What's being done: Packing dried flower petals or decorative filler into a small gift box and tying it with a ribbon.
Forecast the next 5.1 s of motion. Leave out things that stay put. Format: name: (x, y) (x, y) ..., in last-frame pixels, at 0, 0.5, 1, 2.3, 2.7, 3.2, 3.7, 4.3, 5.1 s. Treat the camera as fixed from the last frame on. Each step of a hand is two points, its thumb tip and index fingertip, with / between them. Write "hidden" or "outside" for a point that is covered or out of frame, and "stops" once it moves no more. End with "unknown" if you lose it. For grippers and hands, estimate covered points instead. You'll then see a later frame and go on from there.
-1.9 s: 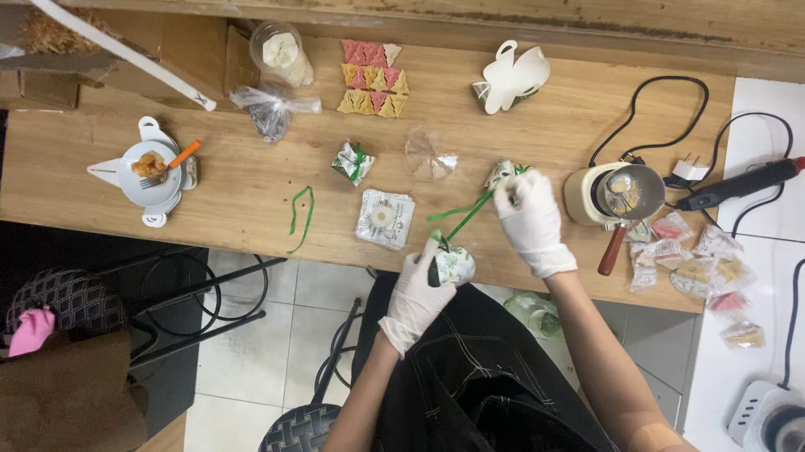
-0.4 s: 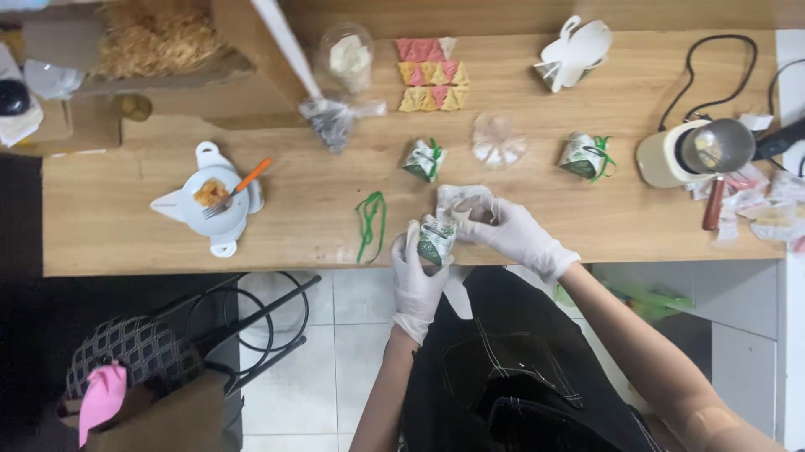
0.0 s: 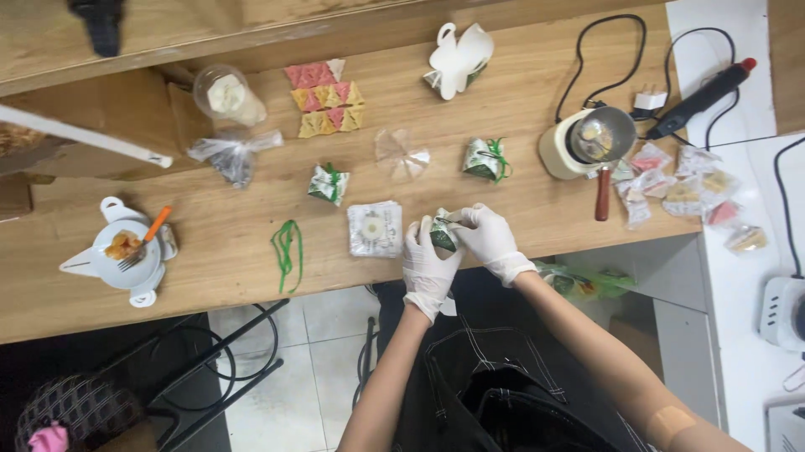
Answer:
small leaf-print gift box: (444, 232) (457, 217) (463, 209) (445, 195) (454, 199) (456, 195) (444, 202) (441, 206) (450, 194)
small clear plastic packet: hidden hidden hidden hidden hidden (459, 202) (452, 210) (462, 198) (680, 152)
clump of tan shredded filler: hidden hidden hidden hidden (466, 178) (466, 178) (466, 178) (466, 177) (486, 173)
left hand: (465, 247)/(429, 214) (470, 224)/(441, 215) (459, 220)/(448, 207) (441, 204)/(438, 202) (433, 206)/(432, 197) (457, 220)/(455, 188) (437, 210)/(428, 189) (430, 215)/(433, 176) (461, 213)/(450, 183)
right hand: (450, 229)/(449, 220) (458, 224)/(462, 222) (465, 218)/(463, 209) (452, 204)/(459, 203) (463, 204)/(472, 198) (487, 211)/(485, 189) (464, 209)/(466, 187) (467, 202)/(476, 180) (685, 159)/(679, 141)

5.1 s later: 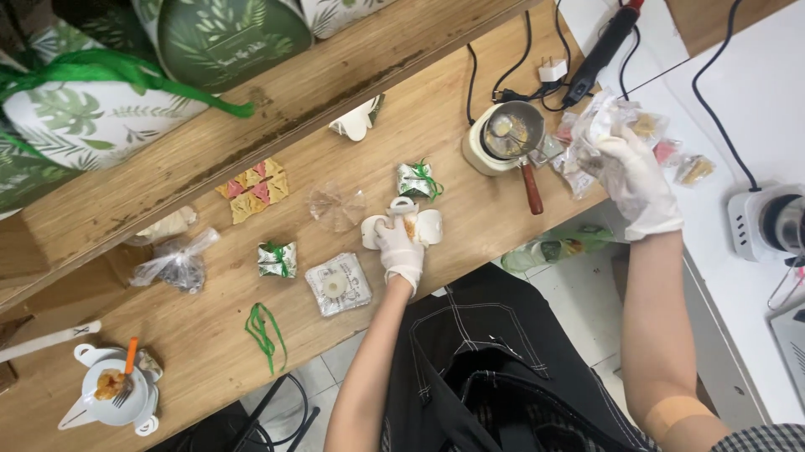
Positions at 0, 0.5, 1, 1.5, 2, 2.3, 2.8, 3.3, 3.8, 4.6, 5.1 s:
small leaf-print gift box: (405, 227) (415, 232) (398, 248) (370, 298) (203, 440) (201, 419) (315, 238) (374, 133) hidden hidden hidden
small clear plastic packet: (599, 128) (619, 112) hidden hidden hidden hidden hidden hidden hidden hidden hidden
clump of tan shredded filler: (409, 227) (406, 229) (332, 293) outside outside hidden hidden hidden hidden hidden hidden
left hand: (422, 241)/(401, 216) (403, 235)/(401, 224) (359, 272)/(356, 266) (289, 345)/(283, 337) outside outside (92, 441)/(81, 437) (286, 355)/(272, 346) (319, 311)/(310, 301) (326, 299)/(311, 286) (323, 298)/(306, 289)
right hand: (600, 142)/(592, 120) (592, 122)/(631, 104) (440, 256)/(426, 222) (403, 295)/(404, 277) (256, 417)/(253, 400) (243, 399)/(238, 385) (365, 230)/(362, 206) (388, 120)/(401, 113) (410, 92)/(407, 83) (376, 74)/(370, 56) (391, 77)/(389, 67)

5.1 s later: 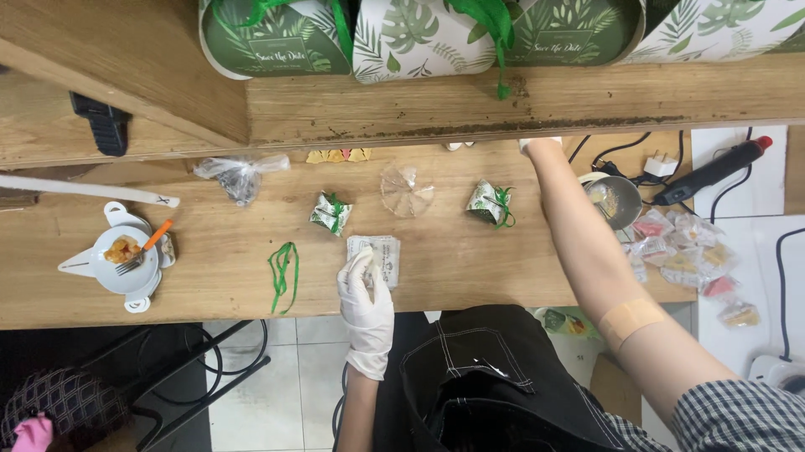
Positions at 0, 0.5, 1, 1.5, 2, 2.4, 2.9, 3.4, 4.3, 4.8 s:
small leaf-print gift box: (488, 203) (488, 203) (495, 217) (472, 256) (452, 228) (461, 220) (439, 228) (243, 272) (209, 337) (388, 281)
green ribbon: (503, 203) (503, 203) (502, 209) (459, 228) (445, 220) (442, 209) (476, 225) (413, 242) (276, 271) (276, 271)
left hand: (378, 270)/(369, 255) (431, 255)/(427, 224) (490, 227)/(496, 196) (479, 253)/(465, 231) (464, 244)/(452, 217) (464, 243)/(458, 220) (457, 239)/(429, 210) (266, 278)/(220, 281) (208, 353)/(175, 346) (381, 296)/(379, 262)
right hand: (516, 109)/(518, 99) (525, 189)/(516, 175) (523, 196)/(523, 192) (508, 205)/(513, 200) (462, 231)/(463, 224) (461, 228)/(468, 225) (528, 222)/(530, 221) (382, 281)/(386, 275) (259, 241)/(259, 228) (383, 292)/(388, 278)

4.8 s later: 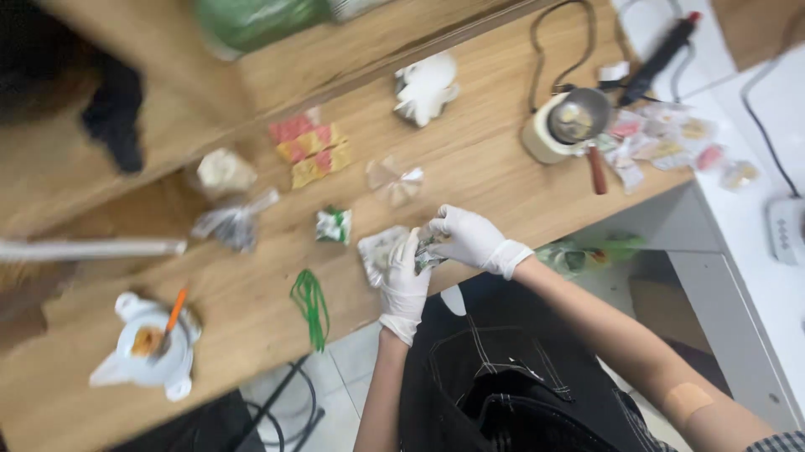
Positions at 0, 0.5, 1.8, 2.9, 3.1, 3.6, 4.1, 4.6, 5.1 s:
small leaf-print gift box: (429, 246) (492, 209) (472, 203) (459, 197) (456, 186) (460, 184) (458, 187) (462, 190) (469, 182)
left hand: (431, 260)/(417, 227) (490, 220)/(481, 197) (465, 217)/(453, 207) (505, 225)/(503, 227) (469, 196)/(447, 186) (457, 202)/(455, 191) (452, 196)/(444, 187) (466, 192)/(442, 173) (479, 198)/(462, 179)
right hand: (433, 253)/(431, 237) (503, 211)/(500, 209) (484, 196)/(480, 181) (478, 192)/(479, 185) (479, 190)/(479, 186) (473, 180)/(475, 174) (474, 185)/(477, 184) (498, 185)/(498, 186) (504, 192)/(489, 173)

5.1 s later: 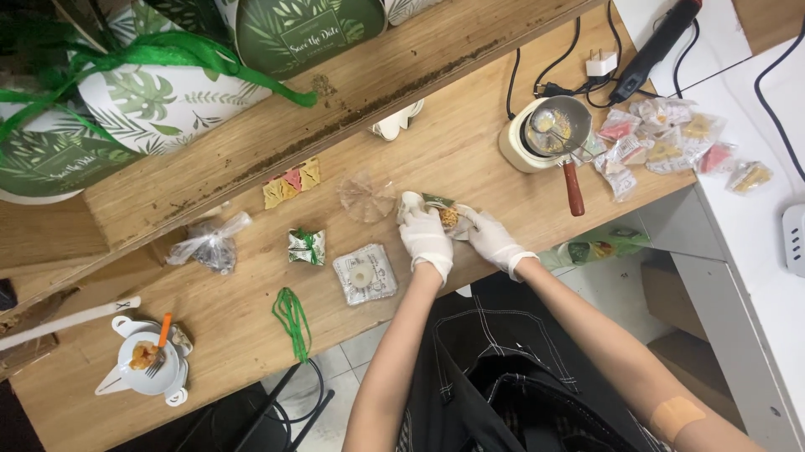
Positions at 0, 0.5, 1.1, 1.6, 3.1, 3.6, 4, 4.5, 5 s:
small leaf-print gift box: (438, 216) (432, 228) (431, 231) (440, 244) (392, 262) (375, 269) stops
small clear plastic packet: (455, 226) (434, 235) (425, 227) (438, 232) (406, 231) (404, 232) (386, 248) stops
clump of tan shredded filler: (448, 217) (448, 217) (446, 227) (451, 233) outside (132, 446) outside outside hidden
left hand: (448, 233)/(430, 214) (439, 259)/(412, 213) (445, 240)/(424, 231) (433, 230)/(435, 223) (259, 356)/(255, 342) (291, 340)/(291, 321) (302, 339)/(297, 314) (85, 394)/(92, 377) (80, 239)/(83, 237)
right hand: (471, 230)/(458, 208) (463, 239)/(462, 207) (442, 228)/(447, 211) (448, 226)/(448, 208) (398, 260)/(397, 247) (395, 248)/(401, 241) (293, 345)/(295, 338) (241, 385)/(236, 367) (291, 352)/(289, 338)

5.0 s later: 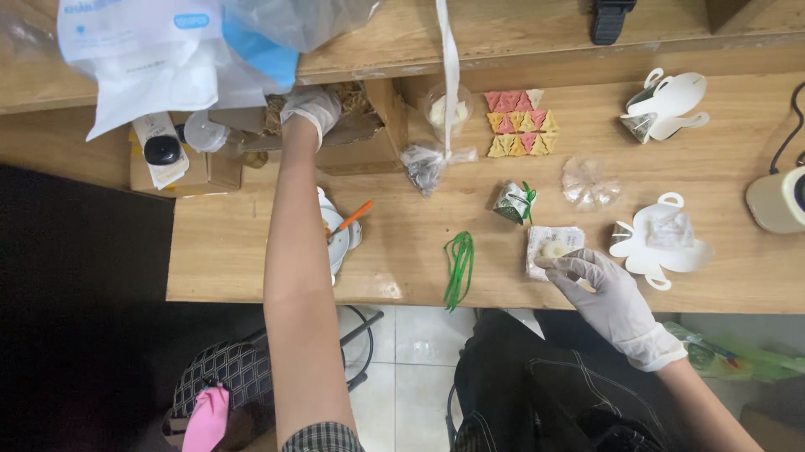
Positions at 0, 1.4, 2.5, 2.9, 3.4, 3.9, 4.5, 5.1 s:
small leaf-print gift box: (659, 242) (659, 242) (733, 192) (748, 175) (677, 129) (642, 121) (657, 127) (698, 115)
small clear plastic packet: (669, 230) (669, 230) outside hidden hidden hidden hidden hidden
left hand: (322, 110)/(320, 110) (594, 265)/(587, 245) (658, 215)/(653, 195) (669, 198)/(662, 180) (711, 157)/(708, 128) (575, 292)/(554, 275) (553, 290)/(533, 275) (519, 211)/(481, 180)
right hand: (553, 281)/(552, 267) (670, 251)/(684, 229) outside outside (705, 90)/(705, 76) (662, 91)/(667, 75) (695, 131)/(703, 118) (631, 228)/(616, 219)

